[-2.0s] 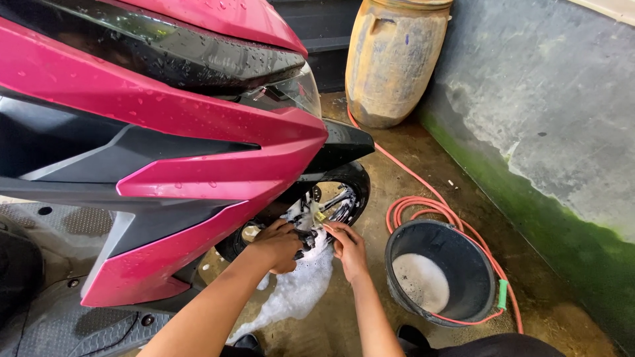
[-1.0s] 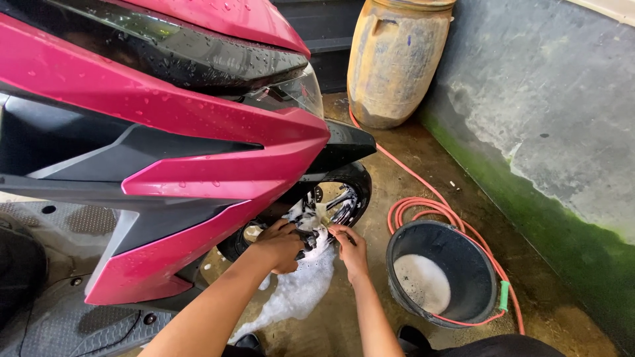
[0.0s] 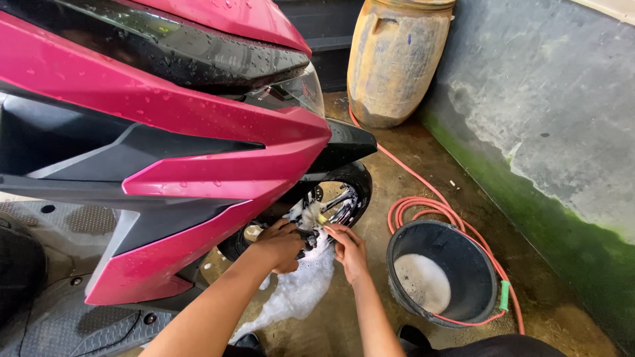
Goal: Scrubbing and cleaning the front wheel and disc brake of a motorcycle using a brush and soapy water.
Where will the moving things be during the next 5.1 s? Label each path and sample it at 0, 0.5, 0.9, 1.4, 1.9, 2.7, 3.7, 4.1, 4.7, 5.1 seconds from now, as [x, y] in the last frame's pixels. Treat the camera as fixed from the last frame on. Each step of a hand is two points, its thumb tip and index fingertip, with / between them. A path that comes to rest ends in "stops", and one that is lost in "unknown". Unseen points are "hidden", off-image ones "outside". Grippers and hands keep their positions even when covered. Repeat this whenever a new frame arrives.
right hand: [336, 233]/[331, 226] [334, 232]/[328, 225] [334, 232]/[330, 225] [336, 234]/[331, 228] [335, 232]/[329, 225] [334, 231]/[328, 226] [327, 235]/[320, 227] [322, 240]/[315, 231] [327, 237]/[320, 229] [324, 240]/[317, 234]

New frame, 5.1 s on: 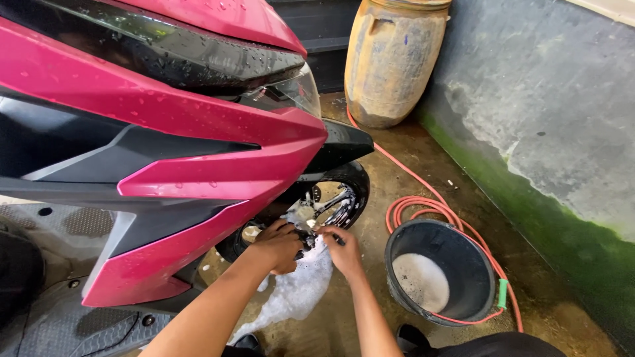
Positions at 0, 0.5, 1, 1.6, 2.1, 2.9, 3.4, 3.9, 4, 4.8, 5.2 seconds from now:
small black-handled paintbrush: [316, 226] [324, 224] stops
right hand: [323, 239]/[316, 233] [330, 234]/[323, 231] [334, 231]/[327, 226] [327, 231]/[322, 222] [326, 232]/[319, 224] [330, 228]/[325, 217] [325, 229]/[320, 217] [325, 232]/[317, 220] [328, 231]/[321, 221] [333, 234]/[327, 227] [338, 231]/[334, 227]

